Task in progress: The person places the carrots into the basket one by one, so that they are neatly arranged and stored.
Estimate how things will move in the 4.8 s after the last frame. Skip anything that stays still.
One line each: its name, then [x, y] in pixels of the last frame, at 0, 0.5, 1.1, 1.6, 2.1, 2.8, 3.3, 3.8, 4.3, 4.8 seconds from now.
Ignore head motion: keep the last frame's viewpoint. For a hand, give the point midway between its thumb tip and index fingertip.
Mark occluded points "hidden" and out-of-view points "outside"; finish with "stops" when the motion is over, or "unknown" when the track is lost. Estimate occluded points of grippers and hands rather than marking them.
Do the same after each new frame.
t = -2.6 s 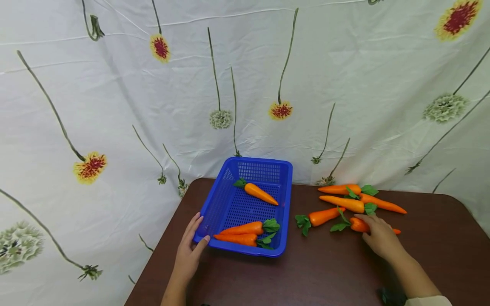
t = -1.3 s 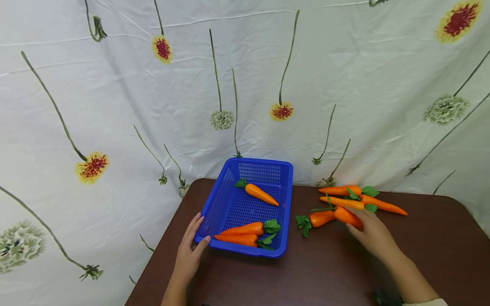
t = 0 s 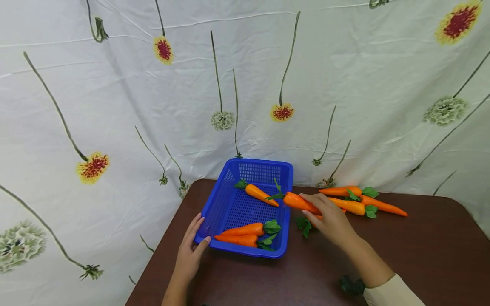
orange toy carrot with green leaves: [304, 205] [280, 205] [255, 206] [249, 210] [251, 217] stops
right hand: [291, 204] [269, 205] [245, 207] [239, 209] [239, 209] [240, 207] [252, 206] [274, 204] [297, 207] [306, 216]

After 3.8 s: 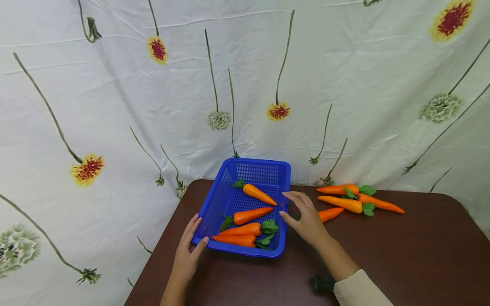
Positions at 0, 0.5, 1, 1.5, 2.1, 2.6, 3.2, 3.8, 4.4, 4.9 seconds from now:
plump orange toy carrot with green leaves: [327, 215] [327, 215] [327, 215] [321, 219] [323, 221] [325, 213] [321, 200] [299, 198] [271, 201] [253, 204]
right hand: [271, 203] [295, 207] [303, 215] [307, 218] [312, 219] [314, 212] [309, 199] [290, 199] [264, 203] [248, 205]

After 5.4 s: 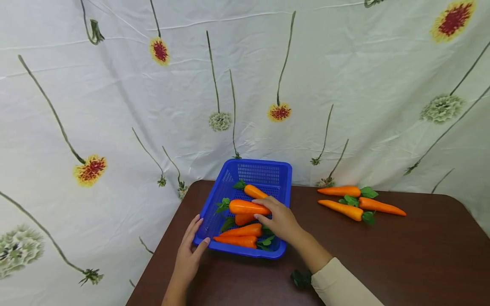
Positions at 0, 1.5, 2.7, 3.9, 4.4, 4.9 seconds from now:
plump orange toy carrot with green leaves: [250, 208] [255, 218] stops
right hand: [244, 208] [247, 204] [301, 200] [336, 211] stops

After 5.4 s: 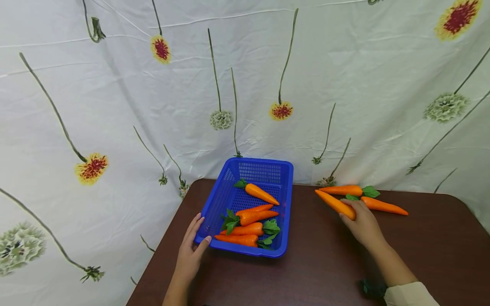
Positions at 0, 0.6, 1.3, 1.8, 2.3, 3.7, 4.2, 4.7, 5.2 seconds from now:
light orange toy carrot with green leaves: [338, 205] [327, 199] [298, 196] [277, 198] [252, 207] [240, 225] [237, 238] stops
right hand: [331, 206] [321, 201] [293, 199] [273, 200] [250, 209] [239, 209] [241, 208] [248, 204] [270, 199]

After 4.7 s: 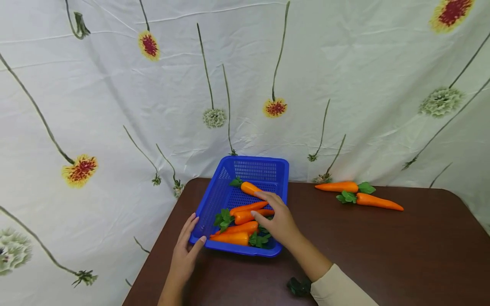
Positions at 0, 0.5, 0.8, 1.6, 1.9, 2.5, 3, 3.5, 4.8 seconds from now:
long orange toy carrot with green leaves: [378, 202] [378, 202] [378, 202] [378, 202] [378, 202] [377, 202] [375, 205] [375, 206] [354, 199]
right hand: [242, 203] [265, 198] [282, 196] [331, 196] [346, 195] [365, 197] [370, 207] [369, 208] [348, 202]

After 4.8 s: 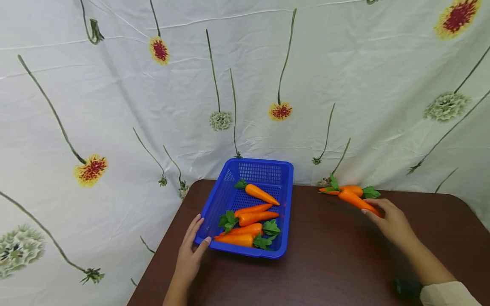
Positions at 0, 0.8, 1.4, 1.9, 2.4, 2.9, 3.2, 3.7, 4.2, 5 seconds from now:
long orange toy carrot with green leaves: [359, 202] [333, 202] [308, 205] [287, 207] [262, 213] [246, 216] [244, 216] [244, 216] [247, 227] [247, 227]
right hand: [353, 205] [326, 206] [303, 208] [282, 210] [257, 214] [241, 217] [238, 217] [239, 218] [239, 214] [244, 211]

